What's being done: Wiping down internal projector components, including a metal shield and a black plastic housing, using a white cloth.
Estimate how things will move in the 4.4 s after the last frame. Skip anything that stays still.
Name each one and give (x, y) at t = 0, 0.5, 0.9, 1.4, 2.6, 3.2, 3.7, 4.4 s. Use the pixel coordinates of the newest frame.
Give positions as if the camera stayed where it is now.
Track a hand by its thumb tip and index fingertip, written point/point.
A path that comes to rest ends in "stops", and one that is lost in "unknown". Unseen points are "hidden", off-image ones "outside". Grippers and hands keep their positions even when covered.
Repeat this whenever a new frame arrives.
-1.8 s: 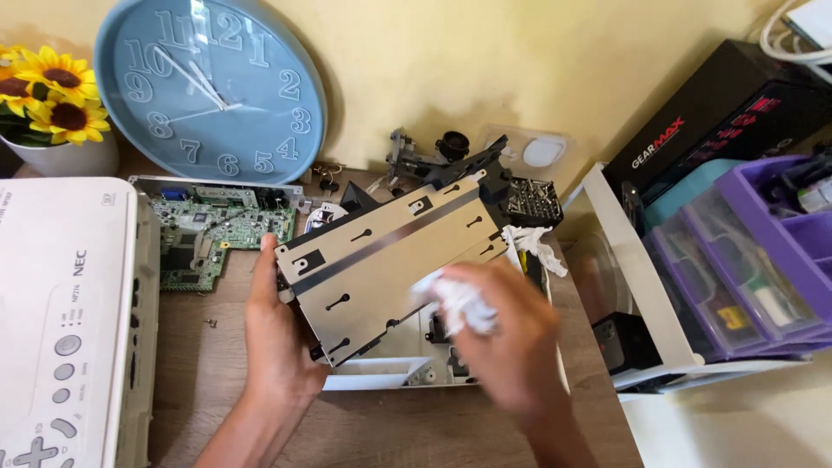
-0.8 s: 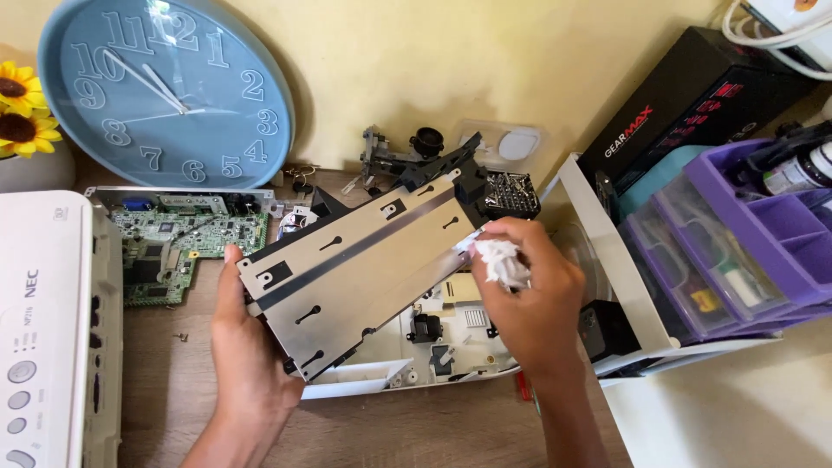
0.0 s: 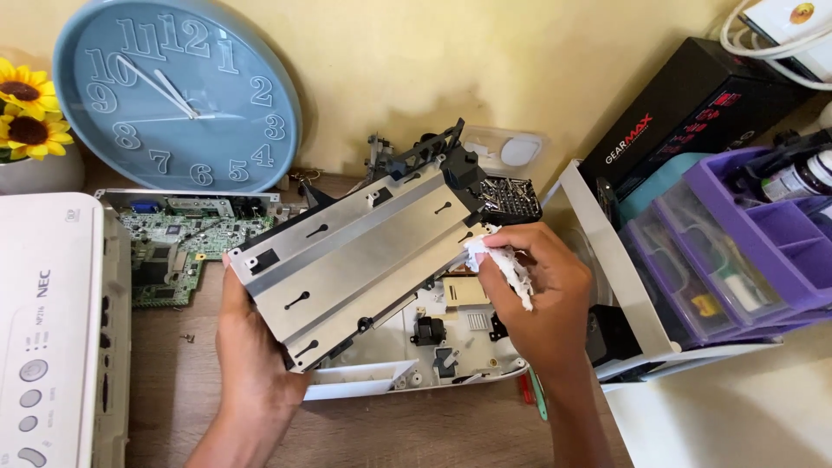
black plastic housing with metal shield: (358, 260) (365, 270) (362, 265) (356, 259) (384, 266) (367, 289) (360, 288) (392, 308)
crumpled white cloth: (503, 268) (493, 284) (543, 260) (499, 276) (456, 418) (425, 318) (363, 307) (377, 294)
left hand: (234, 248)/(290, 238) (228, 248)/(293, 238) (229, 248)/(295, 224) (250, 252)/(291, 253) (396, 332)/(392, 292) (383, 375)/(389, 309) (395, 391)/(397, 318) (383, 339)/(393, 284)
right hand: (486, 256)/(483, 245) (472, 278)/(466, 271) (516, 250)/(517, 244) (493, 263)/(486, 227) (436, 414)/(406, 360) (439, 323)/(417, 326) (370, 293)/(337, 298) (365, 281)/(347, 260)

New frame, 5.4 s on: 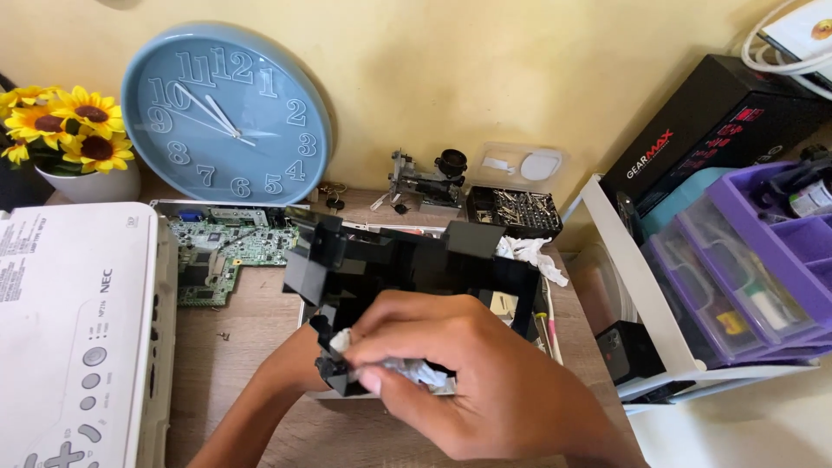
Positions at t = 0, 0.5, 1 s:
black plastic housing with metal shield: (410, 289) (394, 282) (375, 309)
crumpled white cloth: (397, 367) (347, 359) (448, 336)
left hand: (353, 338)/(365, 315) (350, 347)/(362, 326) (364, 309)/(377, 295)
right hand: (365, 366)/(348, 383) (357, 403)/(339, 382) (439, 390)/(438, 350)

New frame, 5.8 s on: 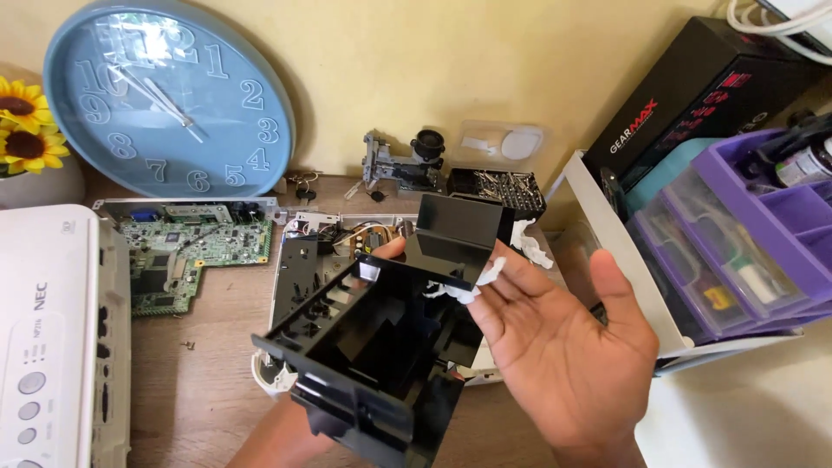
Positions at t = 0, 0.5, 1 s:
crumpled white cloth: (471, 285) (455, 326) (587, 256)
right hand: (594, 250)/(488, 244) (480, 315)/(454, 251) (597, 274)/(635, 225)

